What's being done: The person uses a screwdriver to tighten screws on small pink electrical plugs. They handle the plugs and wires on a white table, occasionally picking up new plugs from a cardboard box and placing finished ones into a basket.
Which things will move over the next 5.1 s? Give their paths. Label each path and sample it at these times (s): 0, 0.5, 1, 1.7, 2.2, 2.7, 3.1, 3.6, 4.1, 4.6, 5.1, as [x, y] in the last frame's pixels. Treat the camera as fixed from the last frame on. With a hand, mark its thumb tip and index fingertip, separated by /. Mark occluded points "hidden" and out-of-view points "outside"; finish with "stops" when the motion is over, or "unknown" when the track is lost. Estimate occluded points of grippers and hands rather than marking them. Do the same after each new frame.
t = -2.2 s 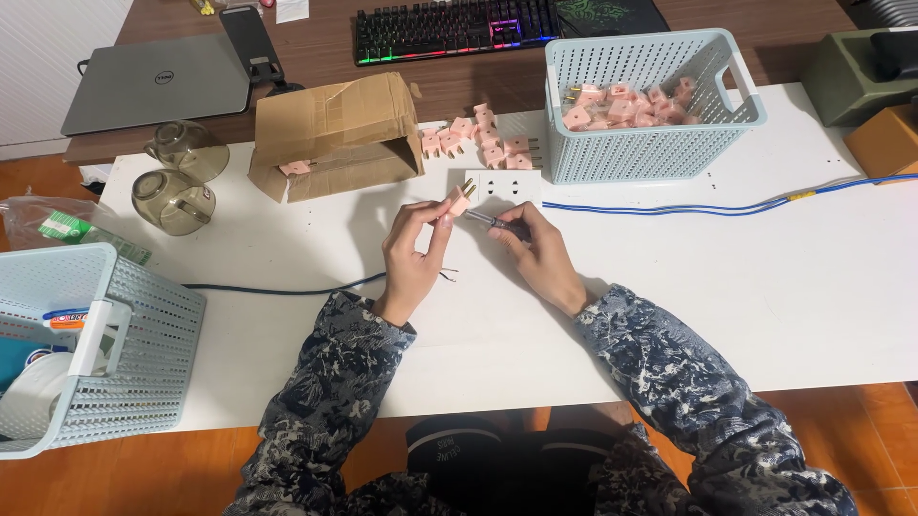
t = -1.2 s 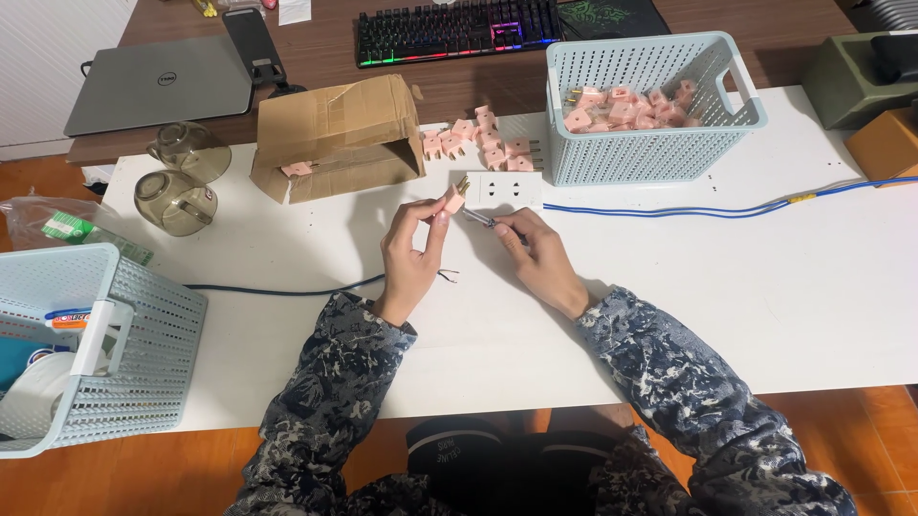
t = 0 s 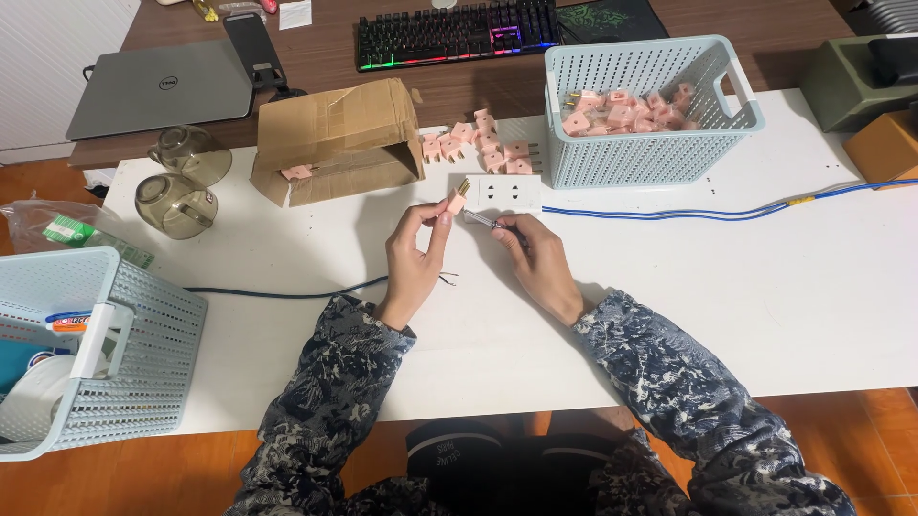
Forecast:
clear-handled screwdriver: [495, 225] [493, 226] [492, 227] [498, 224] [502, 220] [500, 227] [497, 227] [496, 225] [500, 226] [490, 232] [496, 246]
left hand: [447, 215]/[446, 204] [443, 215]/[444, 204] [442, 215]/[441, 200] [433, 207]/[439, 199] [430, 205]/[440, 193] [431, 206]/[441, 195] [439, 210]/[447, 200] [444, 214]/[447, 205] [446, 214]/[448, 206] [447, 219]/[439, 206] [454, 232]/[451, 215]
right hand: [495, 229]/[495, 227] [493, 233]/[494, 233] [491, 232]/[492, 226] [493, 232]/[495, 217] [504, 227]/[506, 212] [498, 234]/[500, 220] [501, 234]/[498, 222] [509, 234]/[501, 226] [496, 233]/[496, 226] [499, 241]/[499, 228] [492, 222]/[496, 190]

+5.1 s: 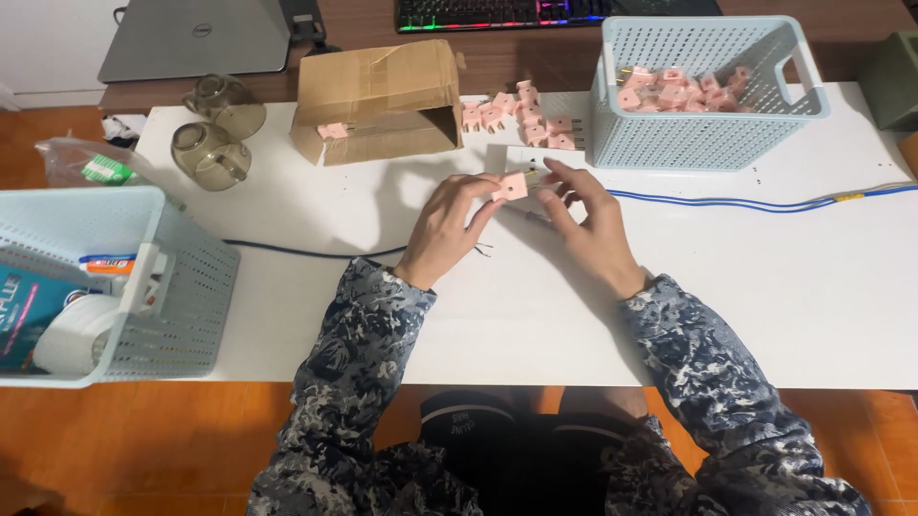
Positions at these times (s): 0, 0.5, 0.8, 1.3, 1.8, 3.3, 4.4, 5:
pink two-pin plug: [512, 186] [418, 150] [374, 124] hidden hidden hidden hidden hidden
clear-handled screwdriver: [539, 219] hidden hidden hidden hidden [532, 233] [618, 171] [568, 204]
pink two-pin plug: [561, 142] [561, 142] [561, 142] [561, 142] [561, 142] hidden [525, 179] [538, 218]
left hand: [500, 201]/[501, 183] [386, 150]/[383, 132] [390, 165]/[374, 146] [395, 171]/[380, 149] [400, 173]/[384, 149] [545, 159]/[544, 147] [512, 200]/[504, 183] [548, 238]/[542, 198]
right hand: [539, 194]/[544, 162] [420, 156]/[421, 133] [370, 131]/[371, 120] [381, 112]/[386, 99] [388, 115]/[395, 113] [539, 243]/[541, 228] [626, 153]/[611, 142] [539, 204]/[538, 206]

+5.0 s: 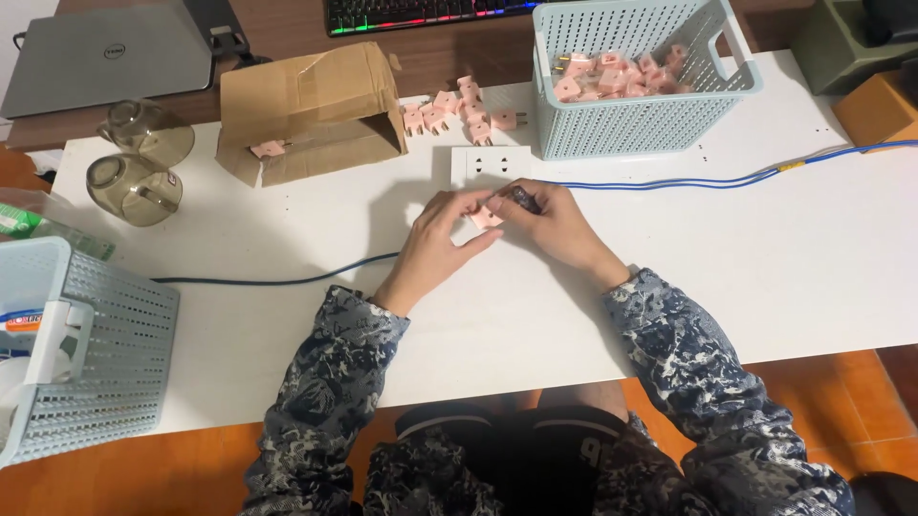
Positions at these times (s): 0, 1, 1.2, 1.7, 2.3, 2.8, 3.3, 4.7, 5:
clear-handled screwdriver: [516, 198] [517, 204] [515, 209] [505, 227] [508, 224] [512, 219] [515, 215] [507, 228] [504, 229]
pink two-pin plug: [486, 216] [499, 235] [500, 238] [501, 247] stops
left hand: [499, 236]/[488, 195] [503, 248]/[494, 228] [502, 251]/[493, 233] [502, 261]/[487, 250] [501, 261]/[491, 246] [503, 262]/[492, 243] [503, 259]/[490, 241] [499, 261]/[489, 243] [504, 262]/[497, 242]
right hand: [486, 202]/[487, 203] [517, 203]/[500, 184] [515, 207]/[494, 194] [507, 224]/[484, 218] [506, 222]/[483, 217] [507, 223]/[501, 198] [514, 219]/[515, 195] [502, 224]/[490, 211] [497, 232]/[487, 214]

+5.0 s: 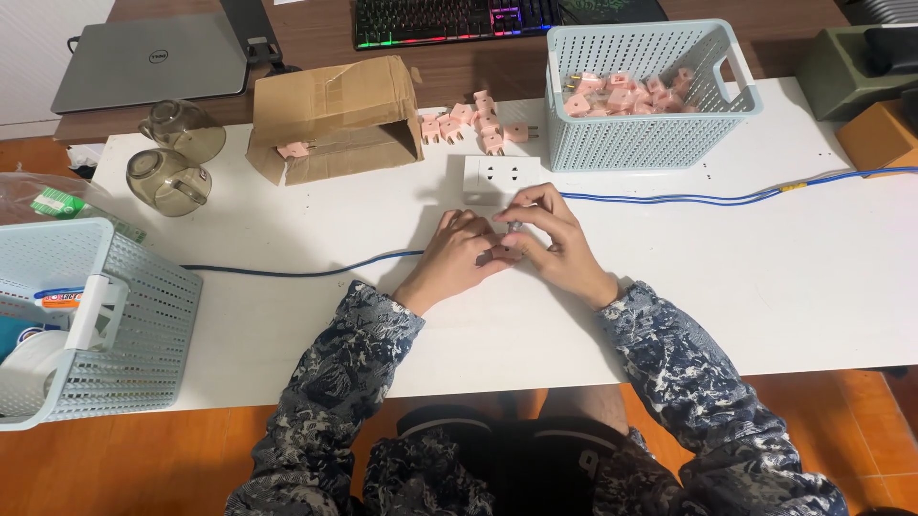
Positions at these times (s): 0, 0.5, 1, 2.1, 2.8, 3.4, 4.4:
right hand: [506, 233]/[497, 215] [517, 225]/[497, 209] [506, 231]/[499, 209] [517, 225]/[500, 202] [518, 225]/[502, 205] [510, 230]/[502, 207] [523, 219]/[516, 196]

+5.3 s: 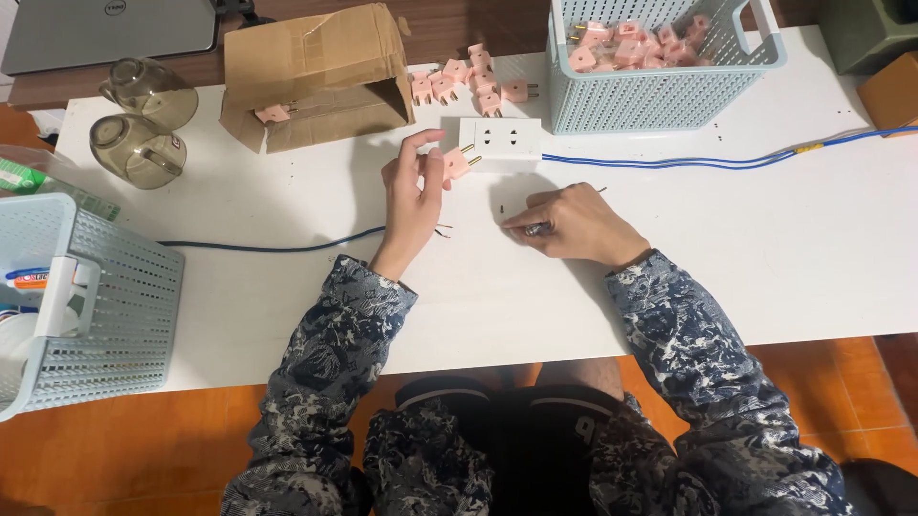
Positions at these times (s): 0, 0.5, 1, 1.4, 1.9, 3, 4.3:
clear-handled screwdriver: [545, 225] [542, 227] [507, 221] [522, 200] [531, 221] [541, 201] [549, 150]
pink two-pin plug: [455, 163] [451, 162] [442, 155] [448, 163] [489, 214] [493, 221] [493, 221]
small screw: [502, 209] [497, 208] [461, 200] [458, 189] hidden hidden hidden
left hand: [434, 156]/[442, 137] [432, 154]/[441, 136] [420, 150]/[431, 131] [429, 152]/[440, 134] [491, 208]/[496, 182] [496, 239]/[494, 180] [503, 231]/[501, 213]
right hand: [518, 231]/[512, 229] [514, 229]/[504, 222] [480, 222]/[472, 213] [484, 202]/[484, 188] [495, 231]/[496, 207] [508, 201]/[507, 189] [539, 162]/[542, 123]

